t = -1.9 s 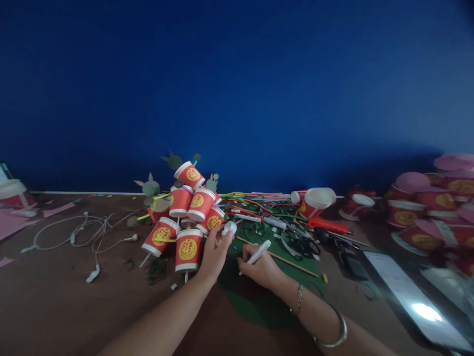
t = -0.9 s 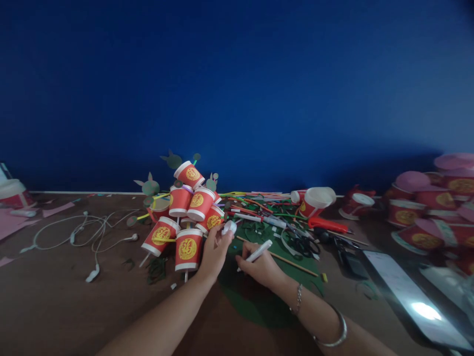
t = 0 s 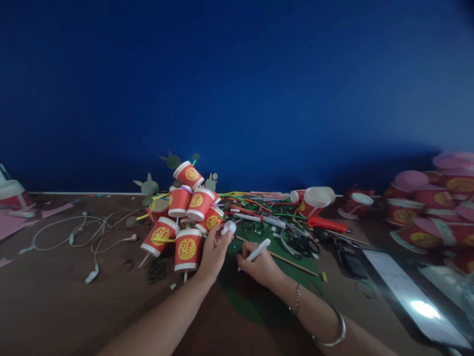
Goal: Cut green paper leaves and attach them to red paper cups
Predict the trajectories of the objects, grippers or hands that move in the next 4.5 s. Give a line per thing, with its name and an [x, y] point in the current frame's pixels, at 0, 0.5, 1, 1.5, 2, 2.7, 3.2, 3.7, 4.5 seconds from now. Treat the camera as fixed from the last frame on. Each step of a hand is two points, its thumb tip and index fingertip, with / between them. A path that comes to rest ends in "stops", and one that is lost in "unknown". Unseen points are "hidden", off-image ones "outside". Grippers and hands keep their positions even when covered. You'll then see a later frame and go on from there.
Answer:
white marker pen: [256, 253] [256, 253] [255, 254] [255, 253] [255, 253] [267, 237] [260, 244] stops
right hand: [240, 257]/[248, 263] [239, 257]/[247, 263] [237, 257]/[246, 263] [240, 258]/[247, 263] [240, 258]/[248, 263] [246, 236]/[257, 243] [240, 246]/[248, 253] [241, 251]/[249, 255] [241, 251]/[248, 256]

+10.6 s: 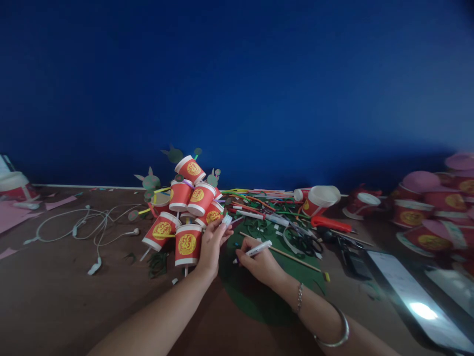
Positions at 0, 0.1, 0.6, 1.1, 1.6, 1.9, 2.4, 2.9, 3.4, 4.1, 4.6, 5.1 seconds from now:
white marker pen: [254, 251] [254, 251] [254, 250] [253, 250] [253, 250] [254, 249] [272, 230] [261, 238] [257, 241] [258, 240] stops
right hand: [238, 252]/[243, 259] [238, 252]/[243, 259] [238, 250]/[244, 258] [237, 251]/[242, 258] [237, 249]/[242, 258] [237, 249]/[243, 256] [256, 228]/[262, 234] [248, 241]/[249, 246] [247, 246]/[247, 250] [248, 245]/[248, 249] stops

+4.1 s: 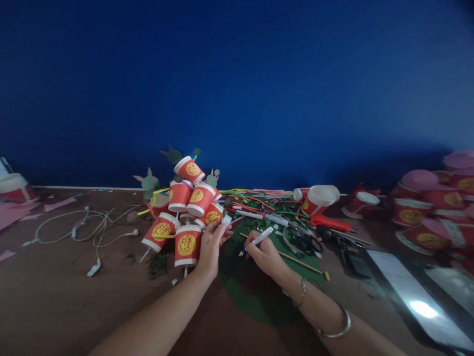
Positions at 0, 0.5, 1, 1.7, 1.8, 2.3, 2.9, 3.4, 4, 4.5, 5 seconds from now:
white marker pen: [258, 240] [259, 239] [260, 238] [258, 239] [259, 239] [255, 243] [252, 246] [252, 245] [252, 246] [251, 246] [265, 231]
right hand: [248, 245]/[248, 249] [248, 244]/[248, 249] [248, 242]/[249, 248] [249, 246]/[249, 250] [249, 246]/[249, 250] [242, 245]/[244, 248] [241, 252]/[242, 253] [239, 252]/[241, 254] [239, 253]/[241, 255] [239, 254]/[240, 256] [254, 228]/[254, 232]

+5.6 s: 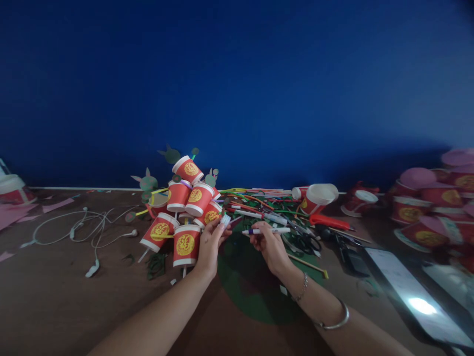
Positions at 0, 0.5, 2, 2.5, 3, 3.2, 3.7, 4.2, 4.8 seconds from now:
white marker pen: [267, 230] [267, 231] [259, 243] [257, 244] [260, 240] [257, 250] [253, 253] stops
right hand: [257, 223]/[254, 229] [257, 223]/[252, 231] [247, 246]/[254, 250] [247, 249]/[253, 253] [242, 239]/[252, 246] [237, 251]/[248, 255] [235, 257]/[244, 262] stops

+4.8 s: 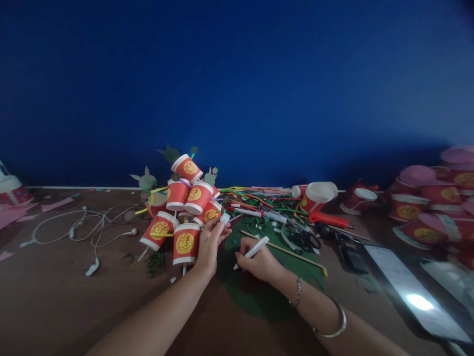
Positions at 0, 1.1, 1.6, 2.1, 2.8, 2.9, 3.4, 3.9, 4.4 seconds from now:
white marker pen: [253, 251] [262, 240] [260, 242] [262, 240] [269, 235] [273, 238] [279, 237] [302, 221] [290, 238]
small roll of tape: [224, 219] [224, 219] [224, 219] [224, 219] [226, 221] [229, 222] [235, 228] [230, 230] [228, 226]
left hand: [224, 222]/[223, 218] [222, 222]/[222, 219] [223, 222]/[222, 219] [223, 222]/[222, 219] [226, 224]/[224, 218] [230, 226]/[226, 219] [240, 237]/[233, 222] [231, 237]/[230, 222] [226, 239]/[224, 218]
right hand: [236, 255]/[244, 258] [250, 246]/[256, 248] [248, 248]/[254, 250] [249, 244]/[255, 247] [253, 228]/[260, 239] [255, 227]/[261, 238] [272, 222]/[266, 213] [291, 214]/[291, 209] [283, 235]/[278, 226]

